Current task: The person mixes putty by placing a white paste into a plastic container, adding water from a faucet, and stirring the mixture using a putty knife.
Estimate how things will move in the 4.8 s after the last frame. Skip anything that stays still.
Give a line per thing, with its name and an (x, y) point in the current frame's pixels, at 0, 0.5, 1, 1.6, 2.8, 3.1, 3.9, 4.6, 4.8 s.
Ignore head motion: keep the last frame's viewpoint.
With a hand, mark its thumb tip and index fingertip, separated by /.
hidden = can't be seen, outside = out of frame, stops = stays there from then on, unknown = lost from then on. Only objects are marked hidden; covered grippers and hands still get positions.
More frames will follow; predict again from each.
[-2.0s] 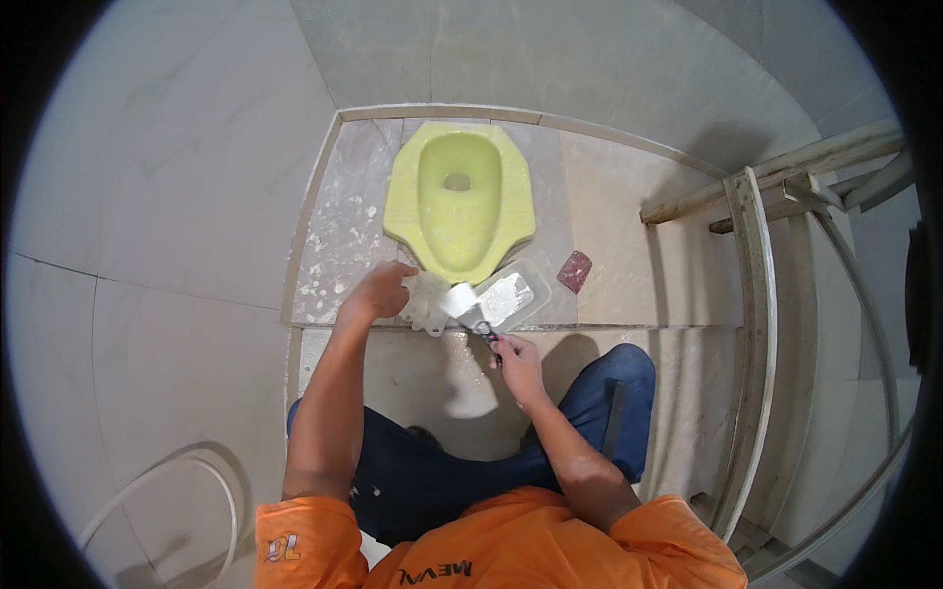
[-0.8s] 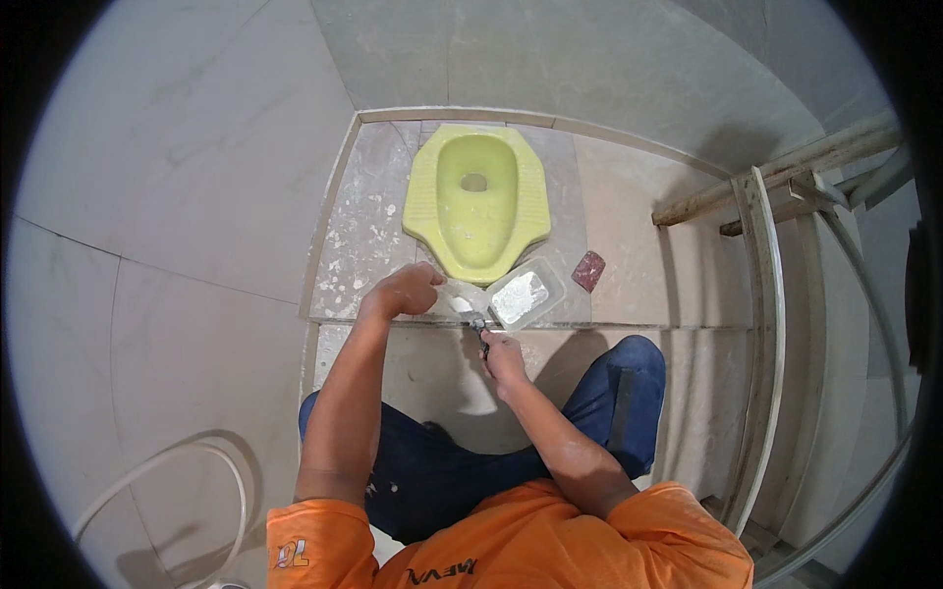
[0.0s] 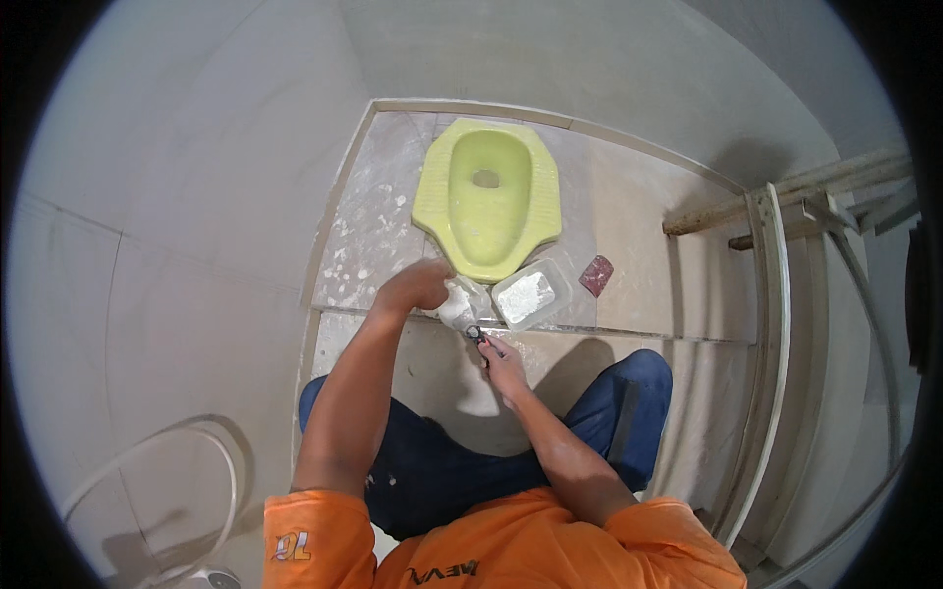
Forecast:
putty knife with red and black handle: (474, 333) (482, 331) (467, 310) (460, 286) (502, 267) (567, 304) (534, 261) stops
plastic bag of white powder: (461, 303) (460, 302) (451, 291) (425, 282) (441, 257) (423, 256) (425, 268) (437, 266) (418, 273)
left hand: (432, 288)/(450, 276) (443, 286)/(458, 272) (434, 274)/(448, 258) (397, 257)/(410, 249) (444, 255)/(448, 238) (461, 261)/(470, 244) (411, 251)/(401, 248) (429, 263)/(419, 265) (412, 255)/(412, 263)
right hand: (479, 346)/(476, 338) (490, 342)/(484, 338) (473, 331)/(476, 314) (445, 291)/(459, 274) (501, 268)/(508, 261) (573, 295)/(573, 297) (439, 284)/(441, 267) (441, 262)/(437, 251) (427, 272)/(428, 260)

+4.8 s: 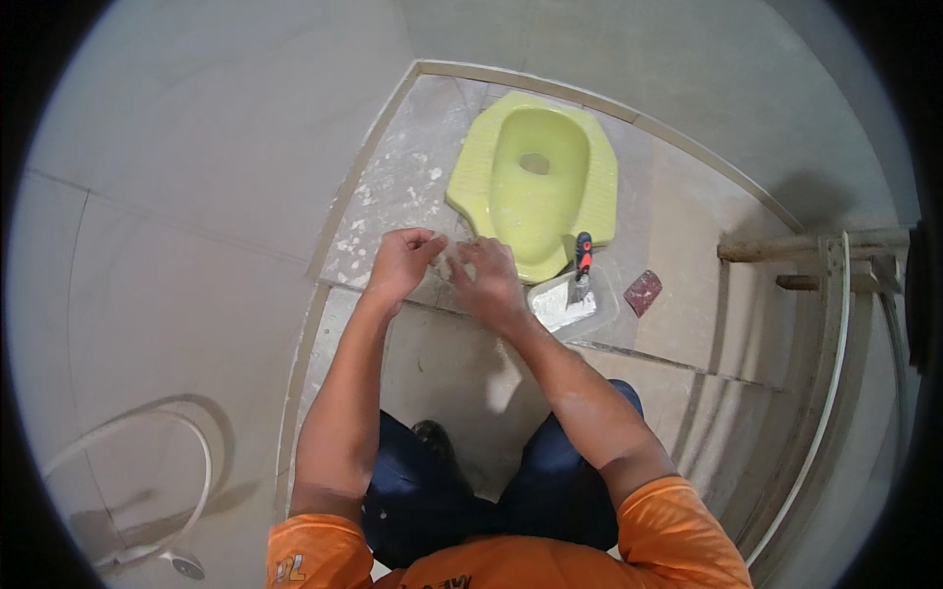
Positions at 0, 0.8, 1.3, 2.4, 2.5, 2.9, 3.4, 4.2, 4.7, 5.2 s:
putty knife with red and black handle: (581, 268) (581, 268) (581, 268) (581, 268) (581, 268) (581, 268) (581, 268) (576, 264) (584, 241) (609, 261)
clear rectangular plastic container: (572, 303) (572, 303) (572, 303) (572, 303) (572, 303) (572, 303) (572, 303) (567, 302) (575, 284) (682, 466)
plastic bag of white powder: (446, 262) (461, 266) (475, 270) (475, 273) (477, 274) (464, 281) (469, 273) (473, 273) (461, 238) (446, 240)
left hand: (443, 241)/(441, 249) (464, 249)/(460, 238) (467, 270)/(464, 248) (470, 266)/(467, 259) (471, 268)/(467, 258) (471, 260)/(466, 264) (466, 236)/(461, 236) (456, 256)/(447, 249) (446, 231)/(437, 216) (508, 472)/(508, 390)
right hand: (458, 263)/(461, 249) (467, 259)/(462, 263) (480, 246)/(470, 247) (483, 260)/(487, 253) (478, 261)/(483, 259) (482, 270)/(479, 258) (496, 286)/(490, 284) (581, 312)/(575, 318) (593, 304)/(584, 307) (719, 414)/(694, 432)

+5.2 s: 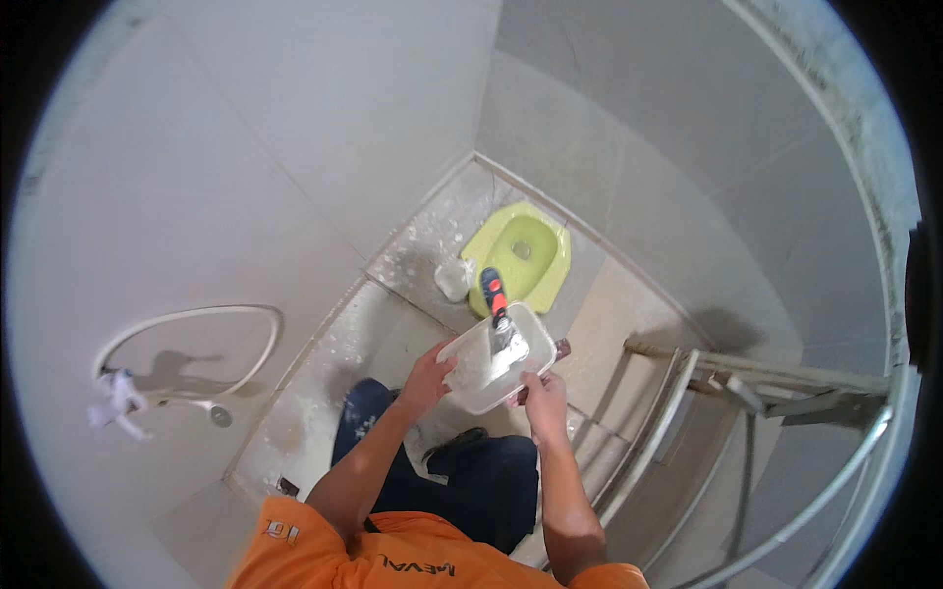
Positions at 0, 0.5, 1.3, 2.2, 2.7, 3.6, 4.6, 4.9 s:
putty knife with red and black handle: (498, 309) (213, 419) (176, 398) (186, 387) (251, 423) outside (195, 576) (259, 513)
clear rectangular plastic container: (497, 358) (235, 473) (187, 438) (194, 435) (257, 463) (190, 430) (181, 463) (114, 512)
white faucet lever with blue cap: (106, 395) (106, 395) (121, 380) (108, 401) stops
left hand: (455, 356)/(461, 341) (238, 490)/(251, 450) (206, 454)/(212, 428) (211, 446)/(219, 416) (260, 480)/(271, 451) (211, 444)/(237, 387) (171, 405)/(229, 392) (138, 421)/(209, 397)
right hand: (525, 369)/(517, 375) (301, 414)/(315, 383) (140, 378)/(140, 362) (145, 427)/(147, 414) (236, 457)/(237, 432) outside outside/(229, 568) (245, 516)/(297, 427)

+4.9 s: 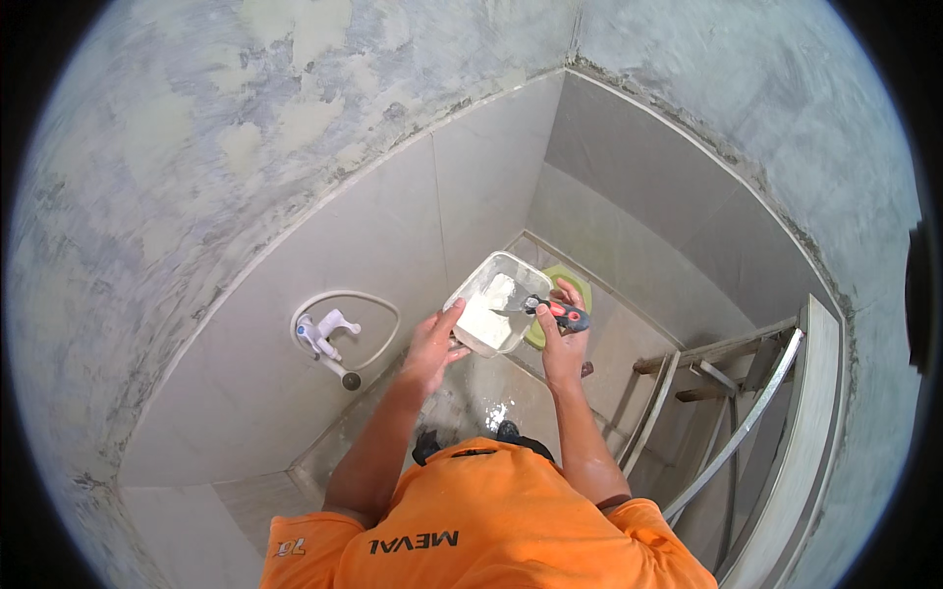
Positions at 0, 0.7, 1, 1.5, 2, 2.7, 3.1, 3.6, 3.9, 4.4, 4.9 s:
putty knife with red and black handle: (541, 308) (556, 298) (554, 298) (560, 292) (556, 287) (566, 283) (569, 278) (565, 272) (565, 273) (563, 281) (559, 286)
clear rectangular plastic container: (498, 303) (504, 291) (504, 290) (513, 285) (508, 280) (513, 277) (515, 274) (507, 268) (506, 269) (505, 278) (500, 281)
left hand: (459, 303)/(467, 311) (437, 318)/(466, 321) (437, 318)/(471, 315) (451, 318)/(474, 330) (464, 325)/(470, 330) (474, 321)/(471, 309) (467, 317)/(474, 313) (462, 315)/(467, 309) (463, 319)/(467, 308) (486, 338)/(468, 307) (478, 340)/(461, 309)
right hand: (537, 308)/(555, 284) (530, 286)/(538, 252) (528, 288)/(534, 256) (540, 280)/(547, 255) (539, 274)/(543, 253) (547, 269)/(547, 250) (552, 262)/(546, 246) (544, 256)/(539, 239) (544, 256)/(539, 242) (544, 263)/(539, 252) (539, 270)/(539, 256)

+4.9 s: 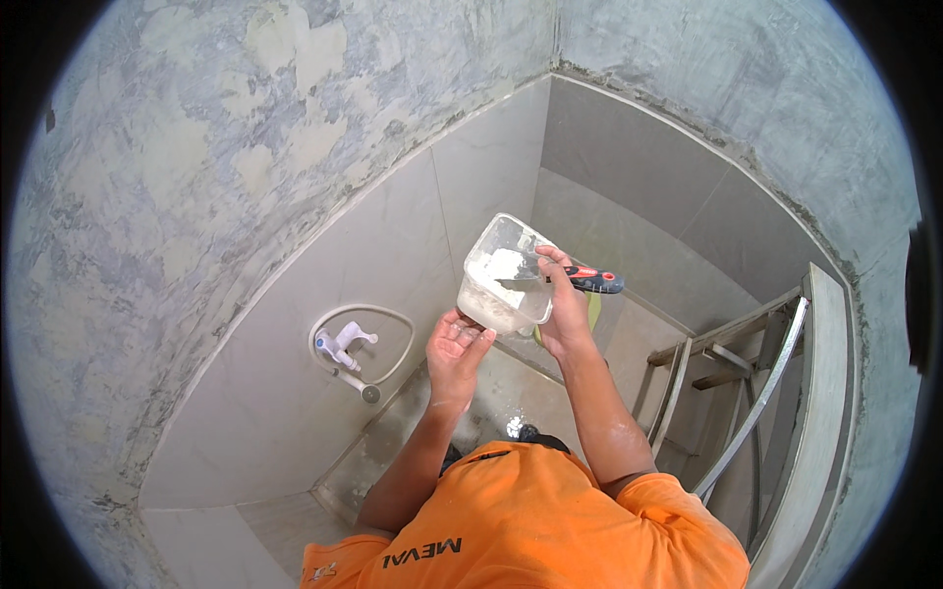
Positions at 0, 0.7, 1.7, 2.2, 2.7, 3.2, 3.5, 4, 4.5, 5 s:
putty knife with red and black handle: (564, 275) (553, 282) (553, 283) (505, 303) (487, 328) (472, 318) (461, 335) (465, 330) (475, 332) (470, 339)
clear rectangular plastic container: (508, 275) (498, 280) (502, 274) (465, 289) (452, 313) (451, 322) (443, 325) (450, 339) (445, 335) (438, 344)
left hand: (492, 334)/(473, 306) (473, 332)/(458, 313) (468, 321)/(463, 304) (437, 316)/(445, 307) (415, 337)/(418, 326) (399, 337)/(409, 328) (386, 337)/(396, 321) (389, 337)/(403, 325) (389, 324)/(406, 322) (388, 322)/(403, 324)
right hand: (544, 261)/(542, 249) (533, 271)/(532, 257) (534, 268)/(536, 253) (495, 308)/(515, 270) (494, 341)/(495, 317) (499, 341)/(483, 314) (500, 348)/(464, 331) (503, 340)/(464, 328) (519, 334)/(480, 327) (515, 336)/(474, 329)

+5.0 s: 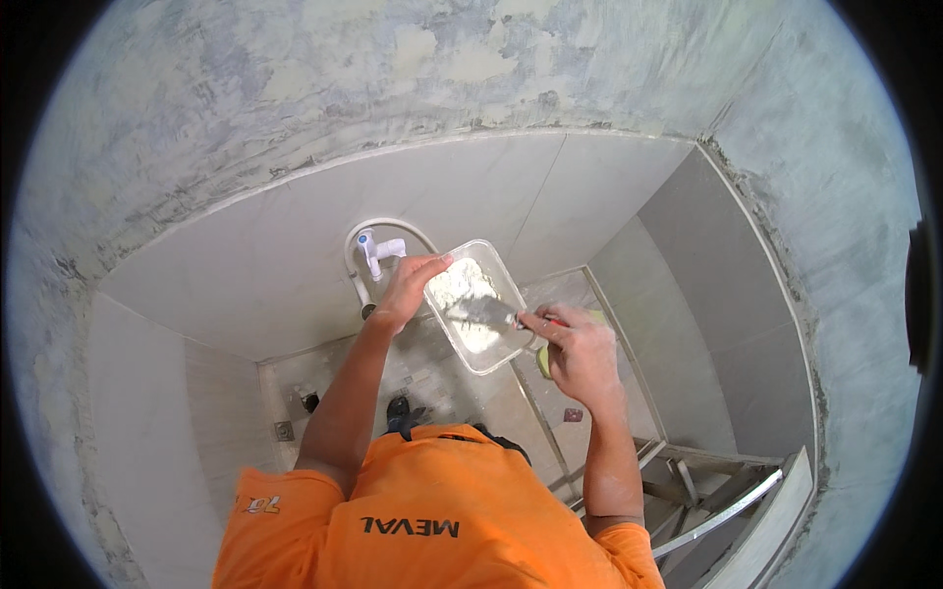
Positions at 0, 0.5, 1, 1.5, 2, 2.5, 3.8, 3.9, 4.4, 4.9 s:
putty knife with red and black handle: (514, 320) (495, 323) (494, 298) (502, 312) (477, 319) (470, 288) (459, 311) (465, 307) (477, 296) (469, 321)
clear rectangular plastic container: (477, 306) (452, 307) (453, 288) (440, 315) (460, 314) (440, 294) (438, 272) (440, 272) (439, 260) (440, 265)
left hand: (448, 258)/(456, 269) (415, 254)/(430, 261) (402, 259)/(444, 256) (416, 312)/(444, 302) (426, 295)/(460, 292) (393, 274)/(433, 267) (385, 241)/(418, 216) (389, 241)/(426, 216) (388, 234)/(427, 220) (393, 238)/(437, 234)
right hand: (553, 342)/(524, 313) (541, 344)/(509, 319) (505, 330)/(500, 295) (517, 349)/(513, 311) (494, 341)/(494, 319) (479, 316)/(482, 295) (474, 314)/(465, 331) (481, 309)/(469, 325) (492, 303)/(490, 315) (493, 343)/(491, 317)

